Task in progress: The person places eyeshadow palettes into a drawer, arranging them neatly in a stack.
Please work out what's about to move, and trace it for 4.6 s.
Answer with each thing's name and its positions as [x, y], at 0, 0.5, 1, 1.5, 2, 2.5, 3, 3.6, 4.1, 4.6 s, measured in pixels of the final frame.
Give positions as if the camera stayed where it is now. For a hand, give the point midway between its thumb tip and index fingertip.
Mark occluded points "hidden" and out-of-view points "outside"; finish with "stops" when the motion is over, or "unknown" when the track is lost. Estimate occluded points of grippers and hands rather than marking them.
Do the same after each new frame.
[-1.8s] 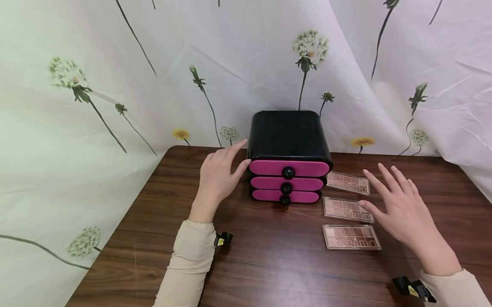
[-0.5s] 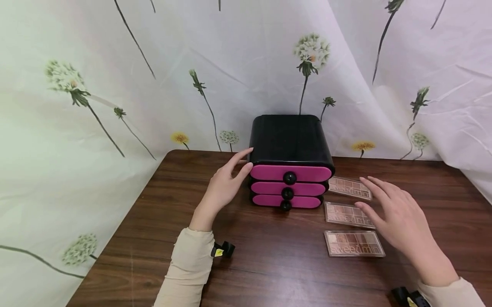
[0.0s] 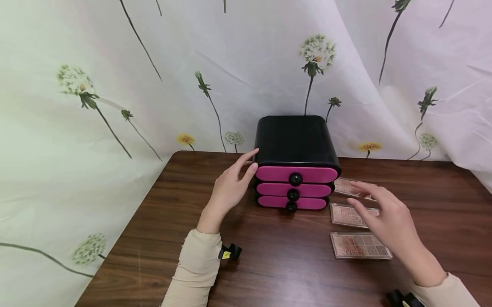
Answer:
pink top drawer with black knob: [297, 174] [297, 174] [297, 174] [297, 174] [296, 173] [296, 176] [297, 179] [297, 182] [297, 185] [297, 189]
right hand: [341, 193] [314, 186] [293, 185] [286, 180] [287, 181] [287, 185] [287, 189] [288, 193] [287, 197] [289, 203]

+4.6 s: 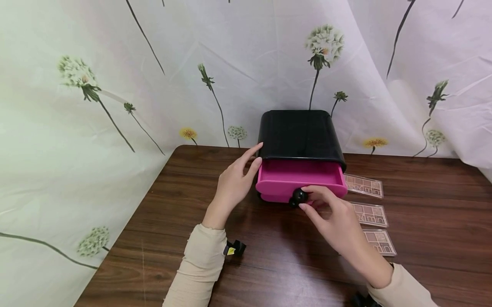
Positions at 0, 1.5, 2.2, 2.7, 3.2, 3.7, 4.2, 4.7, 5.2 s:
right hand: [292, 199] [293, 210] [314, 219] [339, 231] [356, 240] [366, 241] [360, 245] [358, 244] [360, 248]

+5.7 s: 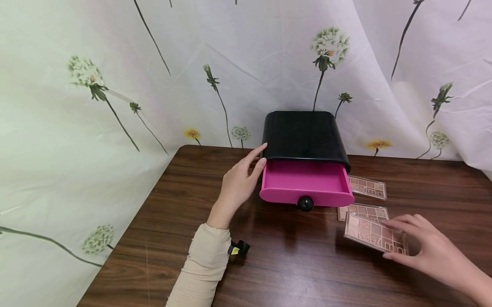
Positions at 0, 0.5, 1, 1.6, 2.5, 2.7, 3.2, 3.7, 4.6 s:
clear-cased eyeshadow palette: [375, 235] [386, 227] [395, 214] [383, 197] [334, 178] [326, 177] [313, 181] [307, 185] [304, 189]
right hand: [373, 242] [385, 233] [392, 222] [385, 206] [333, 186] [327, 185] [311, 187] [305, 188] [330, 184]

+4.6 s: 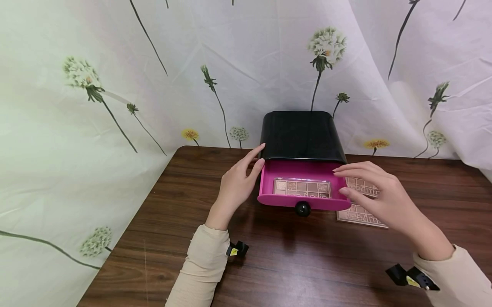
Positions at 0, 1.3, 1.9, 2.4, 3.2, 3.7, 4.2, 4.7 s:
clear-cased eyeshadow palette: [361, 216] [361, 216] [361, 216] [361, 216] [365, 218] [373, 218] [382, 215] [390, 211]
right hand: [328, 184] [366, 206] [368, 212] [361, 217] [366, 220] [373, 222] [385, 222] [395, 218]

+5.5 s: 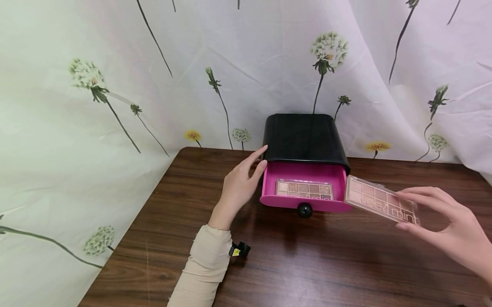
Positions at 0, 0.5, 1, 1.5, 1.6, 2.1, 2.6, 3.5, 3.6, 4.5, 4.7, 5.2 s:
clear-cased eyeshadow palette: [381, 201] [359, 197] [335, 191] [316, 184] [314, 184] [307, 184] [307, 184] stops
right hand: [385, 212] [365, 206] [342, 196] [323, 190] [321, 189] [311, 188] [311, 187] [315, 182] [318, 181] [360, 186] stops

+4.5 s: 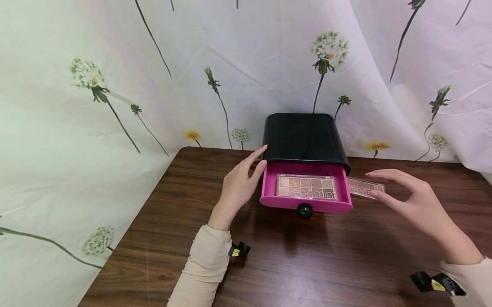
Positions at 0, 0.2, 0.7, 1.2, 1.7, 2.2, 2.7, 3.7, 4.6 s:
clear-cased eyeshadow palette: [366, 188] [366, 188] [366, 188] [366, 188] [366, 188] [366, 188] [368, 189] [385, 194] [382, 203]
right hand: [361, 186] [362, 186] [361, 186] [358, 186] [354, 188] [354, 190] [359, 189] [376, 197] [383, 204]

